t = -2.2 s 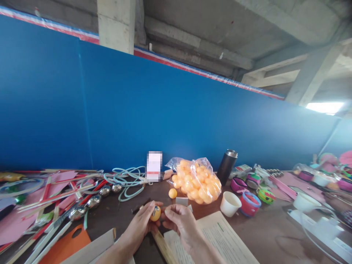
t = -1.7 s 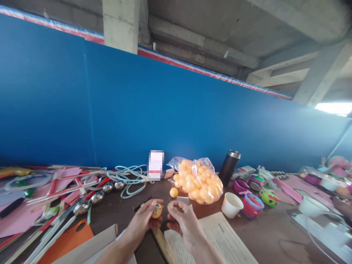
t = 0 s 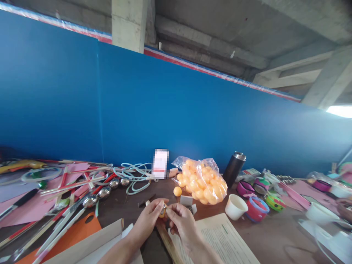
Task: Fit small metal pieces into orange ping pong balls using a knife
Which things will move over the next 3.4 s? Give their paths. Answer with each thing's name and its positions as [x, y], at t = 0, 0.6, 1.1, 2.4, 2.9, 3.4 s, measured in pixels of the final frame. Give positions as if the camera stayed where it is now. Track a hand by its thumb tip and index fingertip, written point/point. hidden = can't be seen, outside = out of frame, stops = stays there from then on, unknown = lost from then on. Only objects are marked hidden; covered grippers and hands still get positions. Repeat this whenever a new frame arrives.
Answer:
orange ping pong ball with metal tacks: [163, 211] [163, 212] [162, 213] [133, 189] [136, 190] [138, 191]
wooden-handled hammer: [163, 233] [163, 233] [163, 233] hidden hidden [156, 204]
left hand: [164, 201]/[169, 201] [166, 201]/[170, 201] [166, 203]/[169, 201] [132, 182]/[134, 181] [136, 182]/[138, 181] [138, 183]/[140, 182]

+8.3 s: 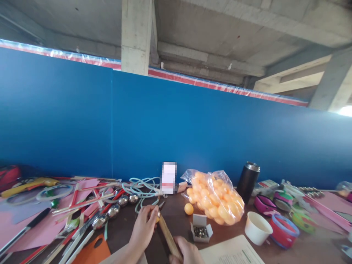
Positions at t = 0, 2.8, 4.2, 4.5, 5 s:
left hand: [158, 207]/[159, 212] [155, 203]/[155, 203] [159, 207]/[159, 207] stops
right hand: [178, 259]/[170, 245] [181, 243]/[174, 243] [205, 229]/[202, 231] [204, 230]/[204, 236] [207, 227]/[205, 232]

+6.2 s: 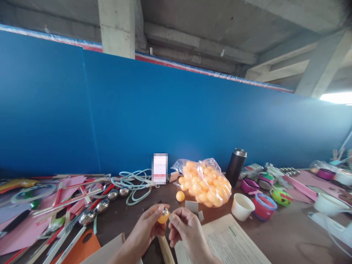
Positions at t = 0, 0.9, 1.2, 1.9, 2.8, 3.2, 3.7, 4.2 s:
orange ping pong ball with metal tacks: [163, 216] [164, 218] [163, 217] [164, 219] [164, 220] [163, 221] stops
right hand: [171, 212]/[172, 222] [172, 212]/[171, 216] [173, 212]/[172, 214] [170, 215]/[169, 217] [169, 215]/[169, 219] [169, 215]/[169, 219] [168, 215]/[168, 216] [168, 216]/[170, 220]

